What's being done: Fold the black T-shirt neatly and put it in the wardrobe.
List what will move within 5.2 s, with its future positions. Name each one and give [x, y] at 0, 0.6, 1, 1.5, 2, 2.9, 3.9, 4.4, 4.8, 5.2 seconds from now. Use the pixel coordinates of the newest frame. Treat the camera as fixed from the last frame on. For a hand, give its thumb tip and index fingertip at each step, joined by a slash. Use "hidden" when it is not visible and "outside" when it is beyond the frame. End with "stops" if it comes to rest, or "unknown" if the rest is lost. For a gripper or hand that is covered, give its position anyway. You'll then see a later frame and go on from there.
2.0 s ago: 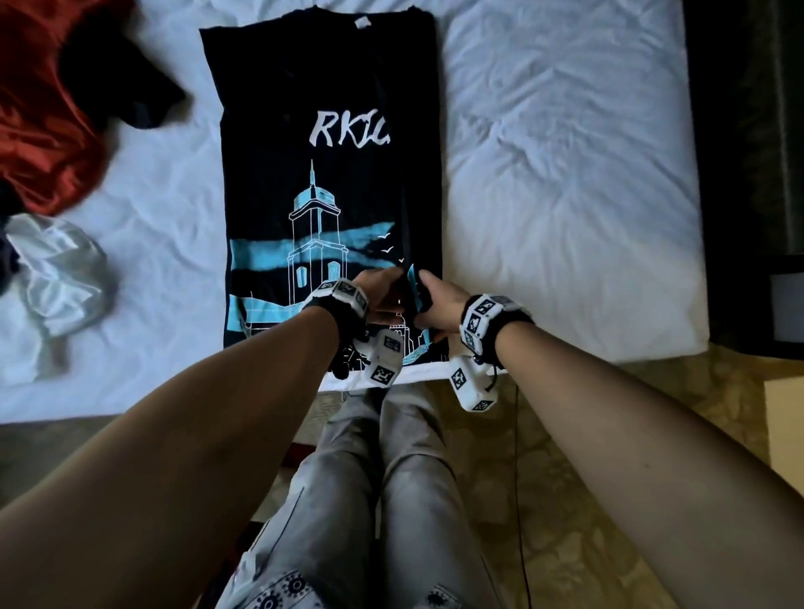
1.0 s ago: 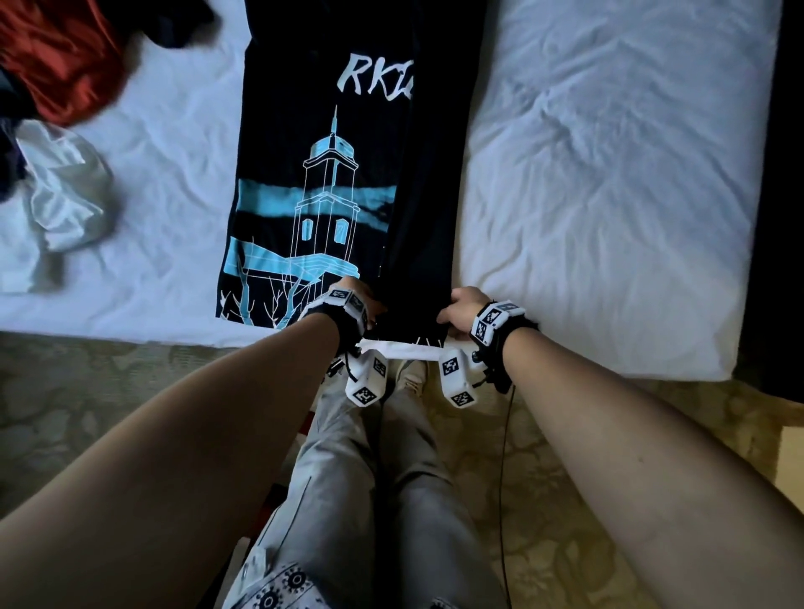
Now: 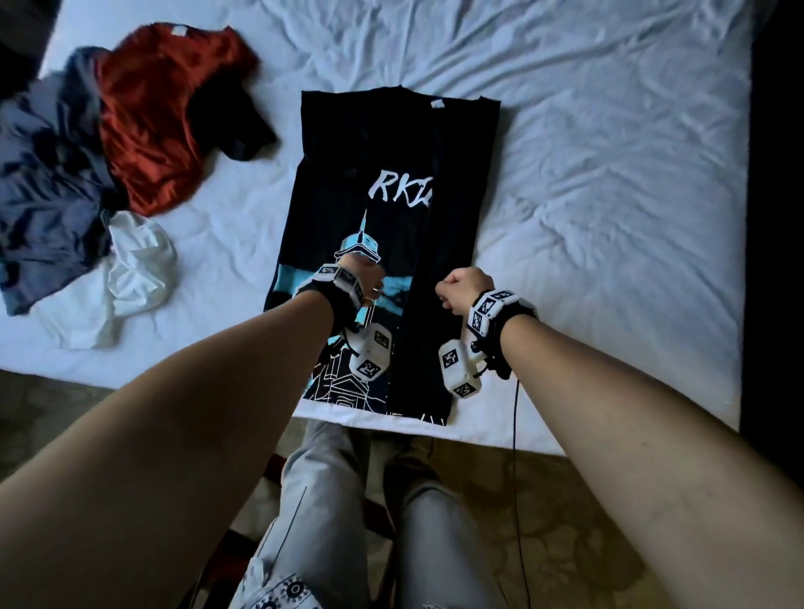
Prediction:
black printed T-shirt: [381, 245] [381, 245] [381, 245] [380, 246] [396, 245] [405, 247] [405, 247] [404, 245] [412, 241] [414, 246]
left hand: [379, 273]/[383, 280] [368, 176]/[372, 182] [312, 135]/[290, 134] [311, 125]/[315, 114] [350, 81]/[357, 87] [346, 186]/[349, 184] [307, 308]/[312, 299] [339, 327]/[354, 323] [323, 355]/[318, 357] [317, 387]/[317, 383]
right hand: [436, 287]/[437, 296] [424, 210]/[420, 210] [371, 157]/[371, 149] [344, 151]/[345, 140] [378, 126]/[374, 126] [415, 168]/[413, 173] [358, 290]/[350, 290] [341, 310]/[358, 320] [368, 380]/[392, 353] [368, 387]/[382, 384]

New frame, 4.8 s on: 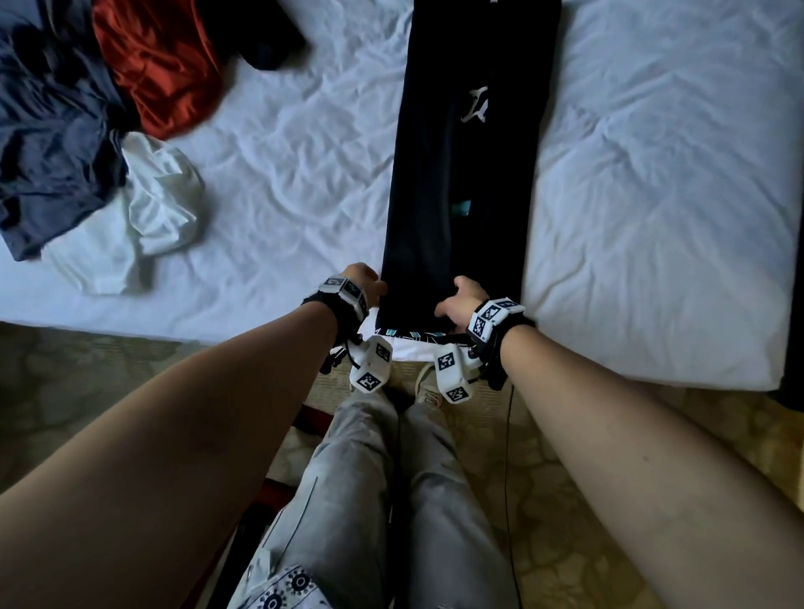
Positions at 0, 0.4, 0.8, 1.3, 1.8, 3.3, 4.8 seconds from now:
black printed T-shirt: [465, 163] [467, 172] [469, 172] [467, 177] [476, 174] [493, 94] [473, 116]
left hand: [385, 288]/[380, 290] [379, 323]/[376, 319] [399, 313]/[391, 327] [405, 323]/[391, 325] [401, 320]/[401, 291] [456, 93]/[478, 101] [428, 166]/[418, 169]
right hand: [433, 312]/[451, 284] [433, 320]/[448, 316] [501, 303]/[510, 307] [495, 335]/[503, 332] [508, 330]/[507, 304] [548, 106]/[515, 109] [514, 219]/[521, 231]

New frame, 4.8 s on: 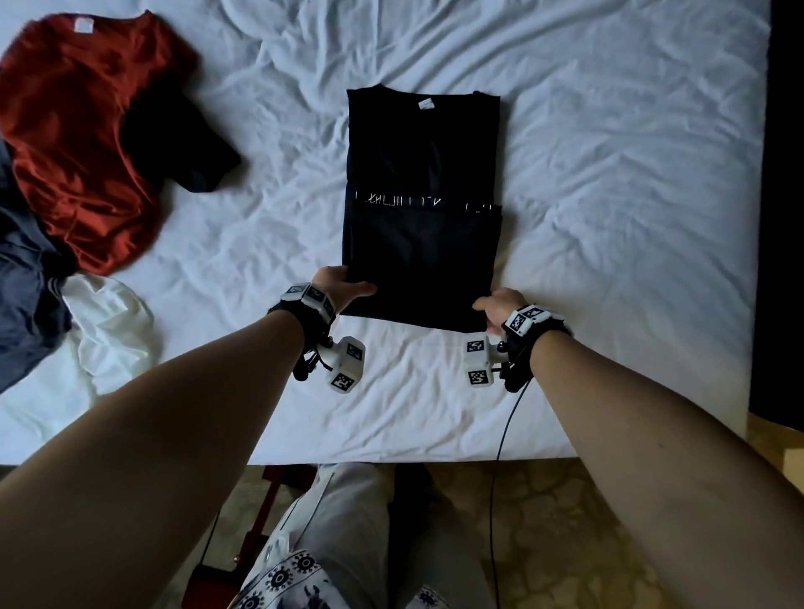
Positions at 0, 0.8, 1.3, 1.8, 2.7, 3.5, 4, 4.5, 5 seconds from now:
black printed T-shirt: [421, 211] [420, 221] [421, 223] [417, 260] [420, 223] [421, 177] [420, 180] [416, 185] [465, 187]
left hand: [374, 286]/[365, 284] [347, 332]/[344, 333] [353, 321]/[347, 336] [343, 367]/[344, 378] [340, 229]/[345, 221] [353, 115]/[344, 115] [368, 171]/[360, 192] [349, 184]/[333, 158] [379, 170]/[404, 137]
right hand: [472, 308]/[481, 312] [474, 333]/[478, 330] [466, 327]/[471, 334] [483, 371]/[481, 380] [512, 249]/[511, 235] [492, 126]/[494, 125] [467, 175]/[468, 198] [473, 199]/[496, 173] [554, 211]/[532, 171]

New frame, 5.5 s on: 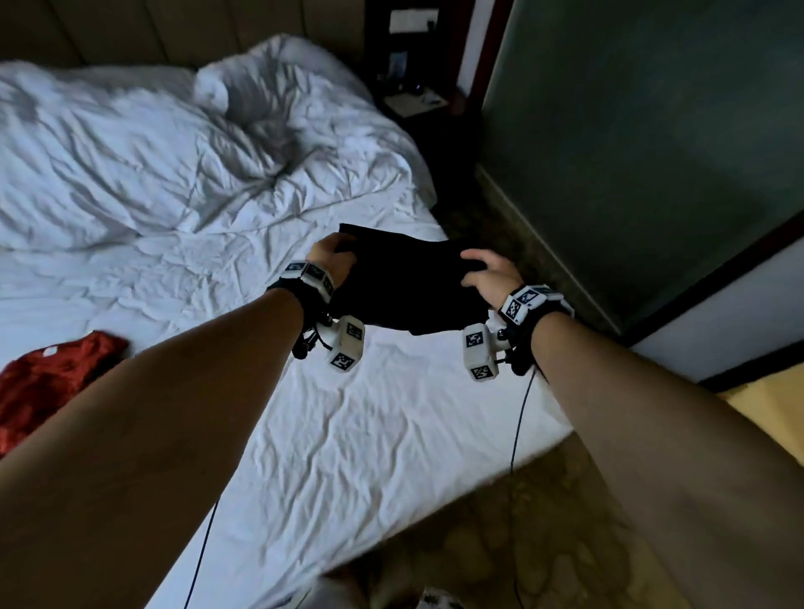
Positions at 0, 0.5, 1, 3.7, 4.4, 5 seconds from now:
black printed T-shirt: [406, 281] outside outside outside hidden hidden
left hand: [351, 260]/[358, 246] [701, 78]/[711, 63] outside unknown
right hand: [462, 281]/[456, 255] outside outside unknown

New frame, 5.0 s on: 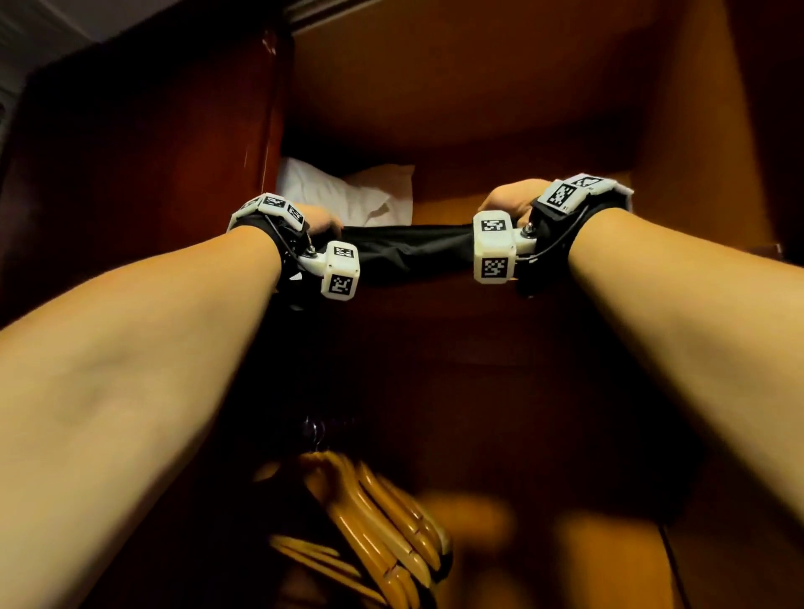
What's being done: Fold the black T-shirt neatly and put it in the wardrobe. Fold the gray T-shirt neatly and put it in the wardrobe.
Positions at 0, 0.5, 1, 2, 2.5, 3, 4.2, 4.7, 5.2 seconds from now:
black printed T-shirt: [408, 254] [442, 255] [452, 249] [422, 268] [402, 272] [402, 272] hidden hidden hidden
left hand: [343, 235]/[343, 236] [355, 238]/[348, 246] [350, 263]/[368, 255] [339, 268]/[331, 287] [423, 268]/[435, 264] outside unknown
right hand: [479, 221]/[484, 219] [471, 222]/[479, 232] [472, 259]/[460, 250] [380, 261]/[392, 287] [433, 265]/[444, 280] outside unknown

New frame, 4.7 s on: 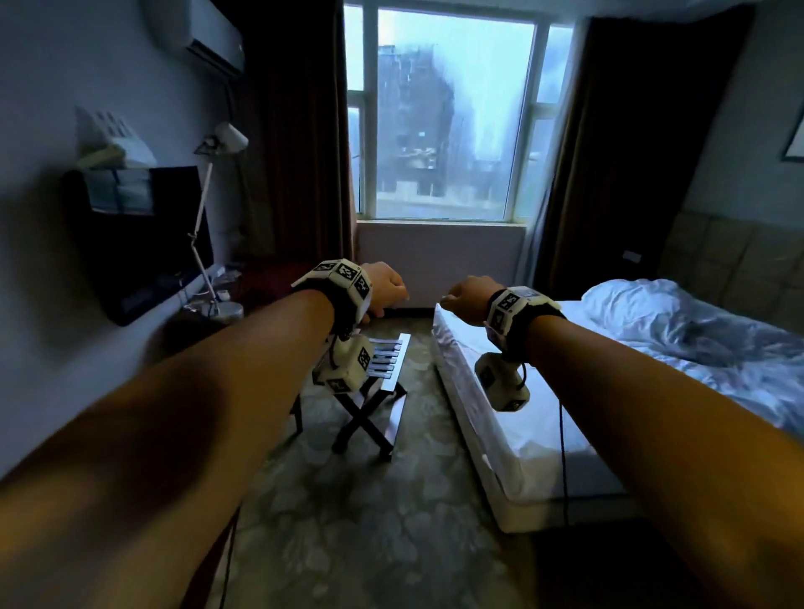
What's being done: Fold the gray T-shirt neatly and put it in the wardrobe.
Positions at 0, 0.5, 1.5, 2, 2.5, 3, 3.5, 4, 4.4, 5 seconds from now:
gray T-shirt: hidden [483, 302] [483, 302] [483, 302] [483, 302] [488, 300] [490, 305] [491, 301] [492, 295] [498, 276]
left hand: [407, 295]/[404, 307] [422, 262]/[421, 266] [452, 251]/[453, 255] [458, 257]/[459, 261] [467, 278]/[466, 281] [478, 299]/[477, 301] [479, 304]/[480, 308] [493, 301]/[490, 302] [487, 290]/[487, 291] [504, 257]/[504, 257]
right hand: [444, 298]/[454, 310] [452, 266]/[460, 273] [473, 261]/[475, 266] [475, 265]/[475, 269] [480, 288]/[479, 291] [489, 303]/[490, 305] [495, 306]/[496, 305] [495, 302]/[495, 300] [497, 291]/[497, 292] [504, 265]/[504, 266]

